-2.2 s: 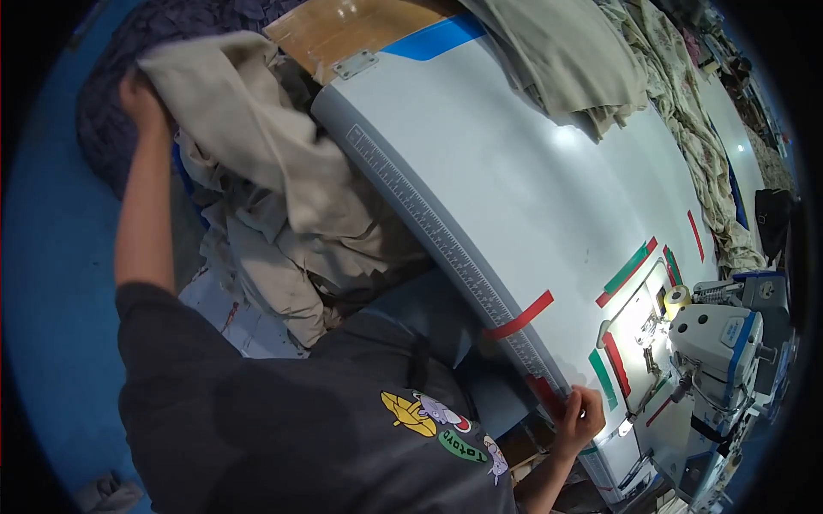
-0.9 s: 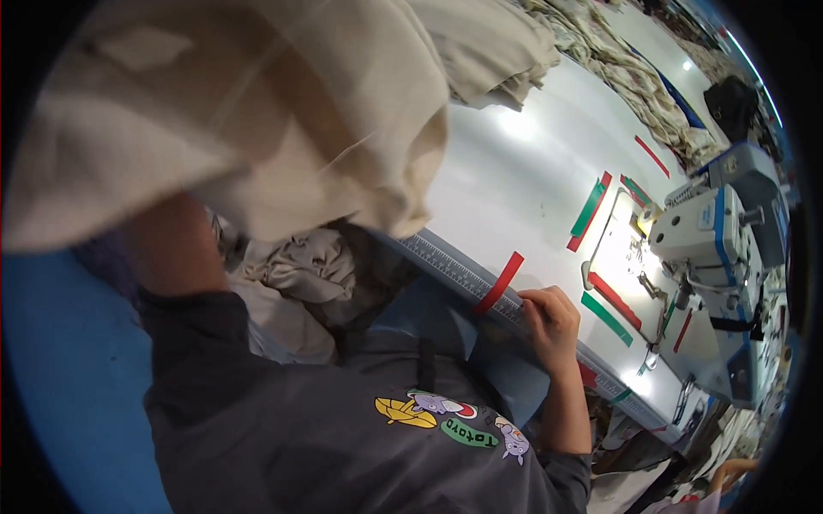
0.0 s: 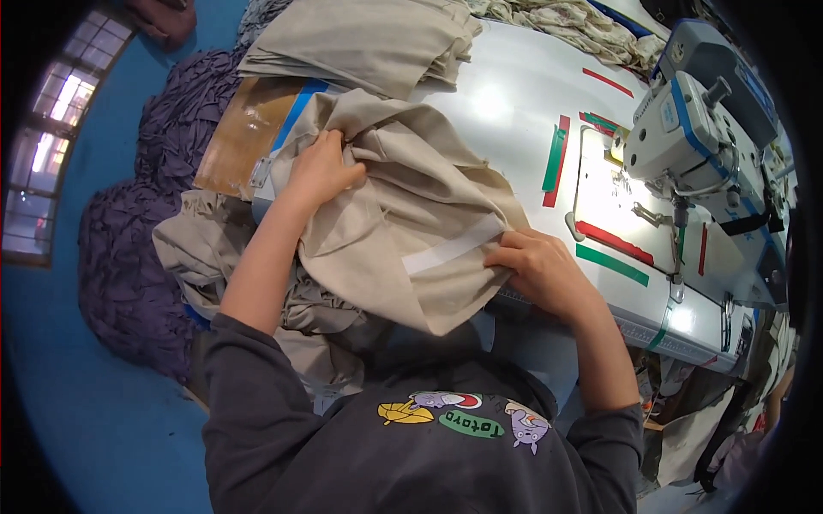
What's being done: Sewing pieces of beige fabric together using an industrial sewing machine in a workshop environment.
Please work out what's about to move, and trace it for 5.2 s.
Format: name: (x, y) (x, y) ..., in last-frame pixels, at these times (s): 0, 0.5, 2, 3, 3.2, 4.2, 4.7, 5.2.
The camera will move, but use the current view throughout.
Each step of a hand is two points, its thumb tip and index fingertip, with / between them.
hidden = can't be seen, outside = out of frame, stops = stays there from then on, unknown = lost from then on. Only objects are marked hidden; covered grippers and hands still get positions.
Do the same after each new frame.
large beige garment with white strip: (405, 212) (507, 231) (527, 218) (436, 233) (395, 209) (468, 207) (464, 192) (479, 208)
left hand: (362, 163)/(342, 141) (444, 322)/(439, 300) (365, 313)/(306, 183) (179, 203)/(178, 190) (157, 181)/(158, 167) (509, 150)/(528, 116) (530, 111)/(531, 113) (534, 120)/(547, 121)
right hand: (505, 269)/(494, 257) (451, 249)/(449, 220) (578, 120)/(544, 93) (588, 217)/(594, 196) (576, 174)/(545, 175) (511, 142)/(508, 125) (474, 260)/(476, 247) (528, 284)/(533, 261)

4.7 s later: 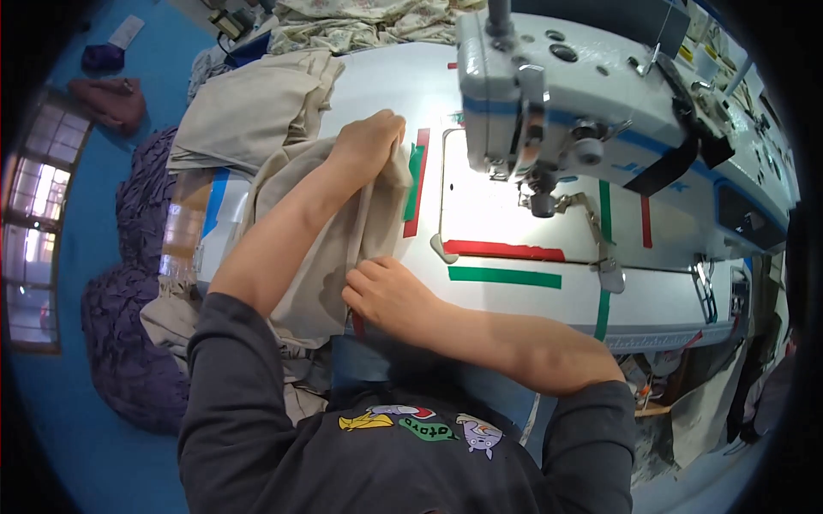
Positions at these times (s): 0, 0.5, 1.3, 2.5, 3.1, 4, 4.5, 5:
large beige garment with white strip: (334, 244) (360, 252) (396, 280) (418, 258) (402, 242) (379, 235) (376, 233) (373, 231)
left hand: (389, 138)/(393, 139) (396, 145)/(409, 140) (393, 193)/(399, 175) (456, 136)/(458, 121) (433, 276)/(444, 220) (468, 291)/(452, 285) (469, 289)/(456, 280) (461, 272)/(446, 276)
right hand: (362, 304)/(359, 292) (407, 319)/(402, 297) (471, 329)/(459, 310) (503, 243)/(505, 225) (531, 223)/(541, 209) (508, 246)/(499, 237) (500, 225)/(505, 221) (505, 226)/(492, 224)

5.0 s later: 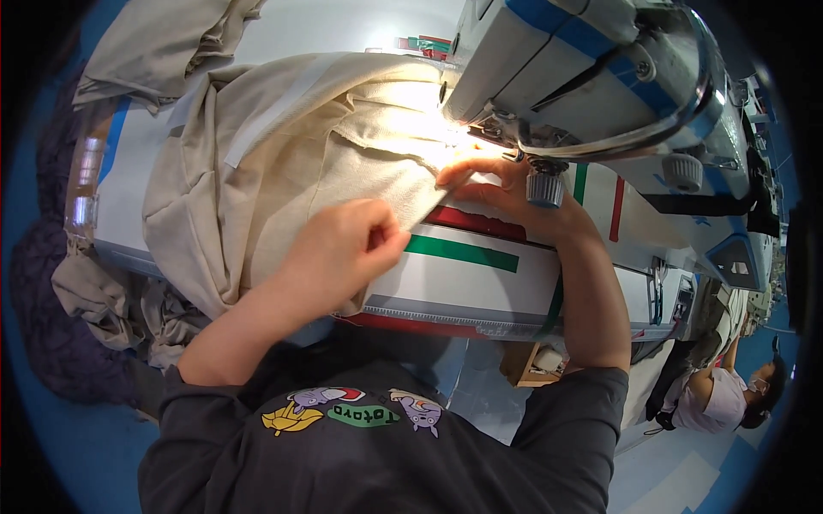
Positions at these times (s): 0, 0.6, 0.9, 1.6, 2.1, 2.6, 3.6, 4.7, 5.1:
large beige garment with white strip: (289, 173) (285, 159) (301, 162) (310, 178) (294, 192) (306, 251) (330, 253) (334, 231) (334, 229)
hinged metal sewing guide: (568, 246) (568, 246) (568, 246) (568, 246) (568, 246) (568, 246) (568, 246) (553, 236) (537, 256)
left hand: (399, 236)/(380, 239) (396, 231)/(405, 196) (394, 242)/(434, 196) (439, 219)/(452, 164) (406, 205)/(403, 177) (304, 387)/(319, 331) (413, 197)/(443, 179) (412, 228)/(455, 215) (412, 231)/(453, 218)
right hand: (459, 183)/(444, 178) (444, 176)/(457, 168) (456, 176)/(485, 151) (484, 160)/(491, 149) (428, 205)/(452, 203) (331, 381)/(324, 331) (396, 379)/(407, 383) (540, 235)/(561, 197) (541, 236)/(558, 199)

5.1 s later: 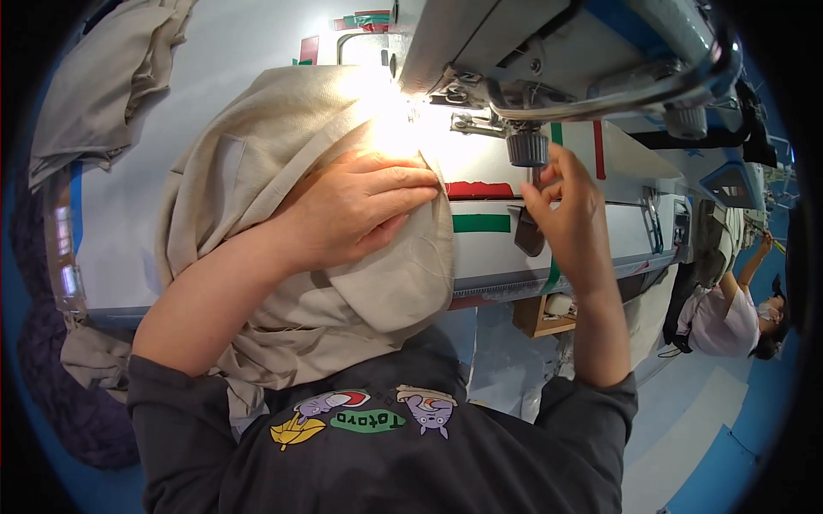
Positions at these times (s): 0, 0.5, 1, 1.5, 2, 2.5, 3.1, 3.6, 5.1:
hinged metal sewing guide: (530, 212) (534, 212) (536, 198) (565, 167) (563, 165) (469, 159) (481, 157) (485, 152) (456, 139)
left hand: (395, 213)/(434, 191) (405, 209)/(438, 189) (407, 209)/(440, 192) (411, 209)/(445, 192) (412, 212)/(440, 193) (396, 197)/(427, 175) (398, 203)/(432, 175) (402, 200)/(433, 174) (414, 205)/(431, 199)
right hand: (528, 189)/(539, 148) (527, 178)/(546, 139) (523, 193)/(548, 197) (562, 168)/(579, 182) (563, 167)/(583, 181) (467, 184)/(454, 175) (528, 149)/(540, 146) (523, 141)/(539, 137) (474, 142)/(496, 122)

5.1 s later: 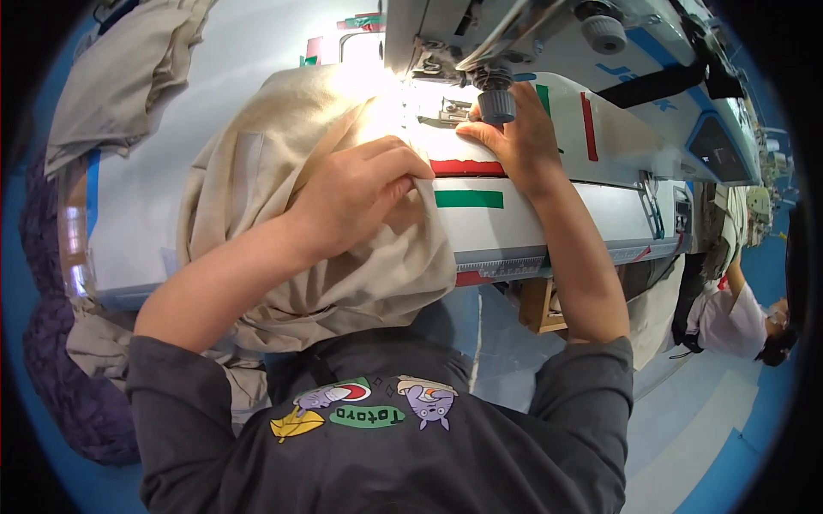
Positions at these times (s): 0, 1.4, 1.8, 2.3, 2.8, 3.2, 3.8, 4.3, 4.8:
large beige garment with white strip: (321, 212) (312, 209) (300, 223) (284, 217) (280, 217) (334, 190) (293, 149) (270, 132) (269, 132)
flat beige fabric panel: (116, 84) (116, 84) (116, 84) (116, 84) (100, 78) (182, 249) (288, 304) (306, 285) (318, 300)
left hand: (407, 183)/(421, 176) (353, 151)/(357, 105) (268, 273)/(294, 194) (133, 138)/(134, 108) (77, 99)/(85, 110) (279, 299)/(296, 275) (344, 234)/(356, 217) (372, 188)/(368, 176) (367, 189)/(364, 172)
right hand: (464, 129)/(482, 108) (374, 322)/(365, 275) (397, 350)/(418, 352) (400, 348)/(406, 346) (395, 346)/(402, 347) (392, 349)/(400, 349) (432, 335)/(445, 306) (395, 321)/(396, 313) (407, 328)/(391, 344)

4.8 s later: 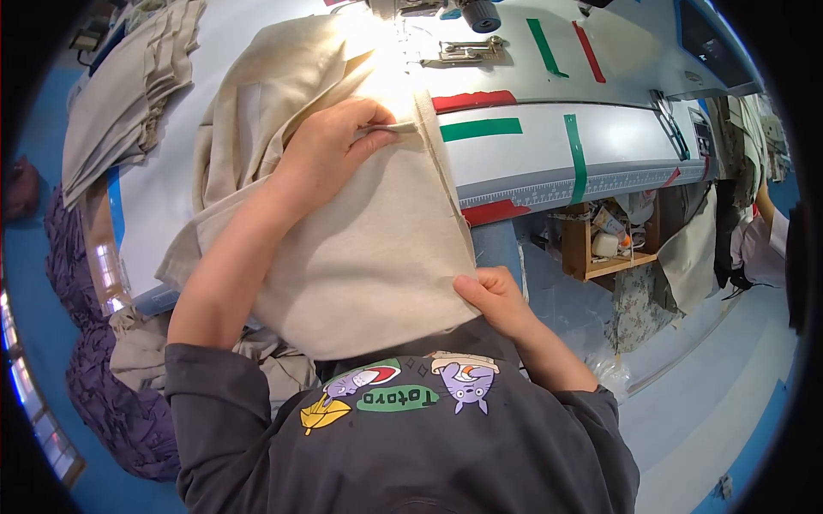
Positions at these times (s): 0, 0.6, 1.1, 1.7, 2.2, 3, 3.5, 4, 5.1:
large beige garment with white strip: (283, 96) (288, 92) (295, 98) (288, 90) (287, 74) (280, 62) (269, 81) (267, 78) (280, 72)
flat beige fabric panel: (354, 251) (354, 230) (349, 224) (329, 200) (329, 184) (332, 177) (325, 199) (324, 193) (332, 187)
hinged metal sewing guide: (463, 58) (463, 58) (463, 58) (463, 58) (463, 58) (463, 58) (463, 58) (463, 58) (523, 128)
left hand: (388, 138)/(383, 124) (414, 121)/(395, 110) (389, 147)/(412, 122) (385, 130)/(415, 104) (384, 124)/(411, 94) (384, 116)/(409, 83) (387, 124)/(414, 77) (394, 85)/(389, 67) (401, 82)/(386, 75)
right hand: (451, 275)/(436, 296) (449, 269)/(456, 284) (450, 269)/(468, 273) (457, 256)/(476, 267) (459, 242)/(476, 252) (457, 236)/(482, 246) (475, 227)/(495, 256) (469, 234)/(484, 252) (511, 94)/(516, 103)

